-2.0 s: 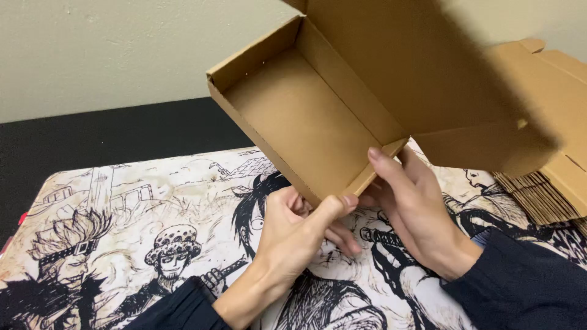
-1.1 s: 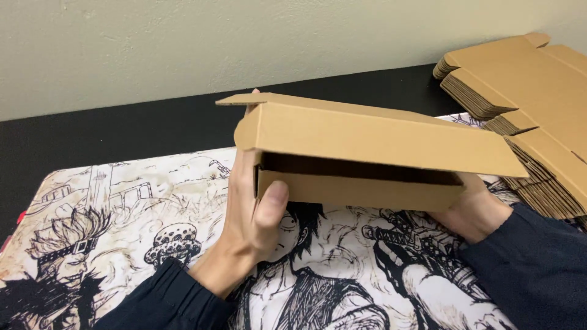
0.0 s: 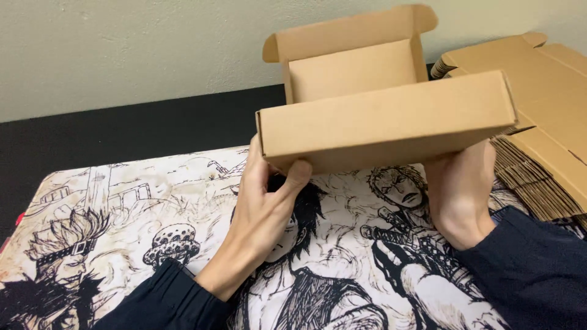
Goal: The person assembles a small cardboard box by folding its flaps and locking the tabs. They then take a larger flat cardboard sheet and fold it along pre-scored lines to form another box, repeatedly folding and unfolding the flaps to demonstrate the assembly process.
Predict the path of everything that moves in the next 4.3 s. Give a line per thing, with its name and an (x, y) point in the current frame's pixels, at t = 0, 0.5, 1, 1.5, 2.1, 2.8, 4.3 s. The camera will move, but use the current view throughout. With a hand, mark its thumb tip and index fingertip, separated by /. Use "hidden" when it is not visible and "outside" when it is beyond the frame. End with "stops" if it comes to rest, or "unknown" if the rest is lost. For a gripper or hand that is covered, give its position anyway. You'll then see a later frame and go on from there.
small cardboard box: (371, 110) (349, 134) (356, 157) (358, 160) (356, 161) (352, 163) (358, 176)
left hand: (309, 162)/(293, 126) (278, 142)/(274, 138) (288, 145)/(255, 95) (290, 147)/(265, 94) (286, 146)/(266, 97) (285, 146)/(265, 99) (288, 145)/(272, 124)
right hand: (452, 119)/(452, 86) (446, 121)/(417, 114) (423, 123)/(441, 77) (423, 127)/(434, 78) (415, 126)/(429, 83) (412, 129)/(428, 84) (415, 125)/(430, 116)

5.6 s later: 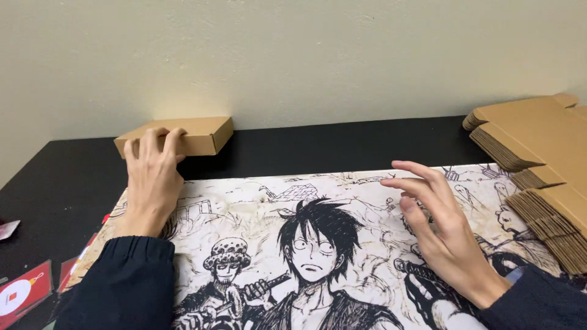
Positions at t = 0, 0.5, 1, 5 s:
small cardboard box: (182, 135) (189, 140) (172, 144) (172, 144)
left hand: (173, 157)/(179, 132) (175, 165)/(190, 152) (402, 252)/(425, 236) unknown
right hand: (406, 201)/(383, 185) (396, 208)/(376, 193) (464, 188)/(466, 186) outside/(583, 236)

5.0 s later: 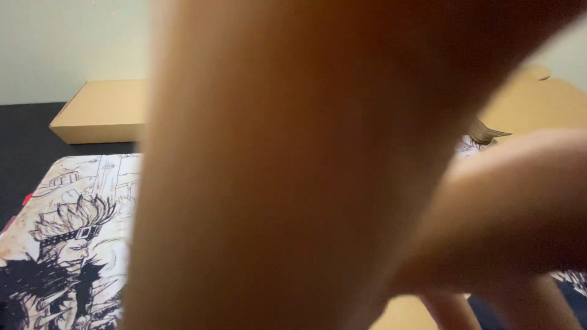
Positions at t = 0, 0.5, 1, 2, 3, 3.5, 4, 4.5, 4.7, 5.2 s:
flat die-cut cardboard sheet: (404, 312) (404, 312) (404, 312) (373, 226) (344, 247) (331, 251) (330, 245) (336, 249) (338, 247) (341, 245)
right hand: (553, 221)/(544, 206) (441, 208)/(432, 190) (328, 226)/(316, 193) (330, 123)/(336, 101) (355, 117)/(367, 121) (336, 123)/(351, 126) (332, 126)/(350, 114) (341, 126)/(354, 117) (348, 125)/(361, 124) (352, 124)/(366, 127)

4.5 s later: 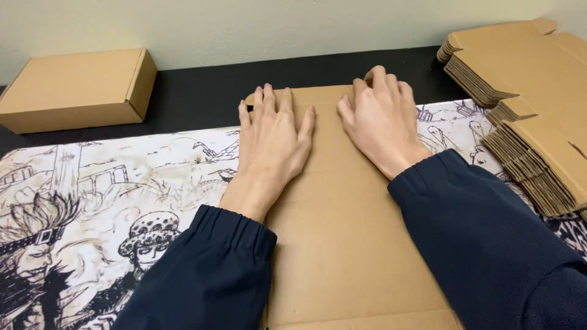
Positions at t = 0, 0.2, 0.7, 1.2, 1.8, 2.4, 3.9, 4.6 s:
right hand: (345, 100)/(358, 89) (352, 98)/(365, 96) (356, 96)/(371, 99) (369, 81)/(374, 99) (362, 85)/(370, 97) (368, 82)/(377, 100) (367, 94)/(370, 108) (346, 95)/(356, 111)

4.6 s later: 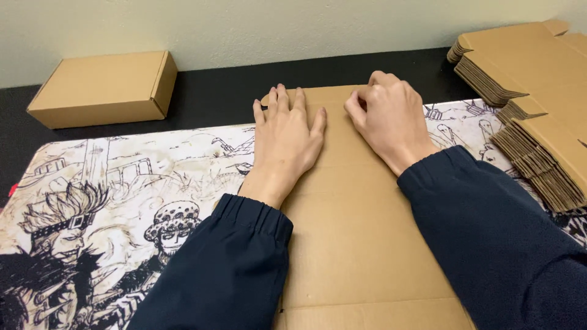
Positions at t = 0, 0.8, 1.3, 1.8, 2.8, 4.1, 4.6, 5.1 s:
right hand: (356, 94)/(365, 109) (344, 96)/(355, 114) (337, 101)/(348, 120) (326, 108)/(338, 121) (285, 111)/(274, 94) (286, 162)/(273, 120) (283, 163)/(288, 145) (284, 163)/(283, 106)

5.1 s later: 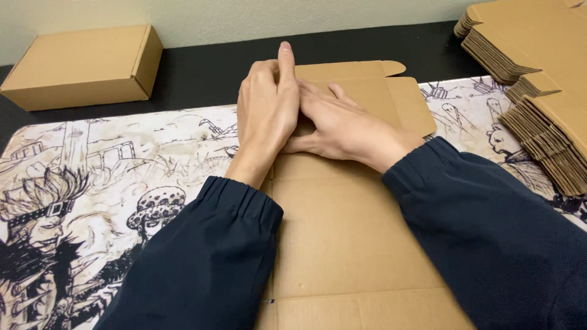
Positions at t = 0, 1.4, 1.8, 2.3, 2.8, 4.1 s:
left hand: (284, 46)/(296, 84) (296, 59)/(293, 89) (302, 65)/(294, 84) (304, 67)/(296, 81) (332, 81)/(317, 64) (367, 131)/(339, 83)
right hand: (277, 147)/(275, 85) (303, 147)/(299, 83) (315, 146)/(310, 82) (341, 146)/(331, 81) (371, 146)/(351, 83) (391, 142)/(378, 83)

